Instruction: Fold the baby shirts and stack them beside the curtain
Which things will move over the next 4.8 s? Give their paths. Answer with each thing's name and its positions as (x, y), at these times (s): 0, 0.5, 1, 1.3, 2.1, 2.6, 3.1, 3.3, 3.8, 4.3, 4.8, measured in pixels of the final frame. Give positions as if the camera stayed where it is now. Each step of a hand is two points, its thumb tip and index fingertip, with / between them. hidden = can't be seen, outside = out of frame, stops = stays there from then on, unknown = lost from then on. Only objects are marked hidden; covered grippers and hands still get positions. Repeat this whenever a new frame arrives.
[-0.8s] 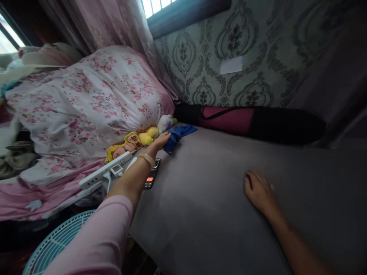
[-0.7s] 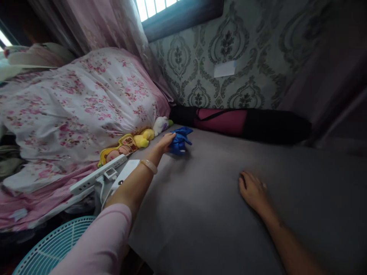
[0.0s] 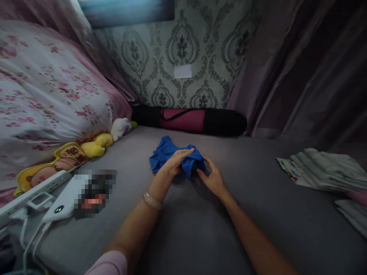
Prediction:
blue baby shirt: (177, 159) (184, 159) (214, 167) (206, 180) (205, 180) (204, 179) (206, 172) (206, 171) (210, 173) (206, 175) (208, 176)
left hand: (195, 149)/(194, 155) (209, 175)/(207, 160) (196, 157)/(200, 148) (201, 168)/(202, 160) (207, 171)/(204, 176) (211, 164)/(211, 166) (198, 158)/(198, 159) (190, 164)/(190, 162) (183, 170)/(184, 169) (180, 165)/(181, 165) (193, 174)/(192, 171)
right hand: (201, 167)/(202, 158) (220, 151)/(216, 152) (257, 150)/(254, 154) (239, 171)/(243, 179) (235, 167)/(232, 169) (212, 166)/(208, 160) (223, 159)/(219, 158) (229, 155)/(228, 154) (239, 161)/(237, 158) (233, 167)/(231, 165) (234, 170)/(230, 168)

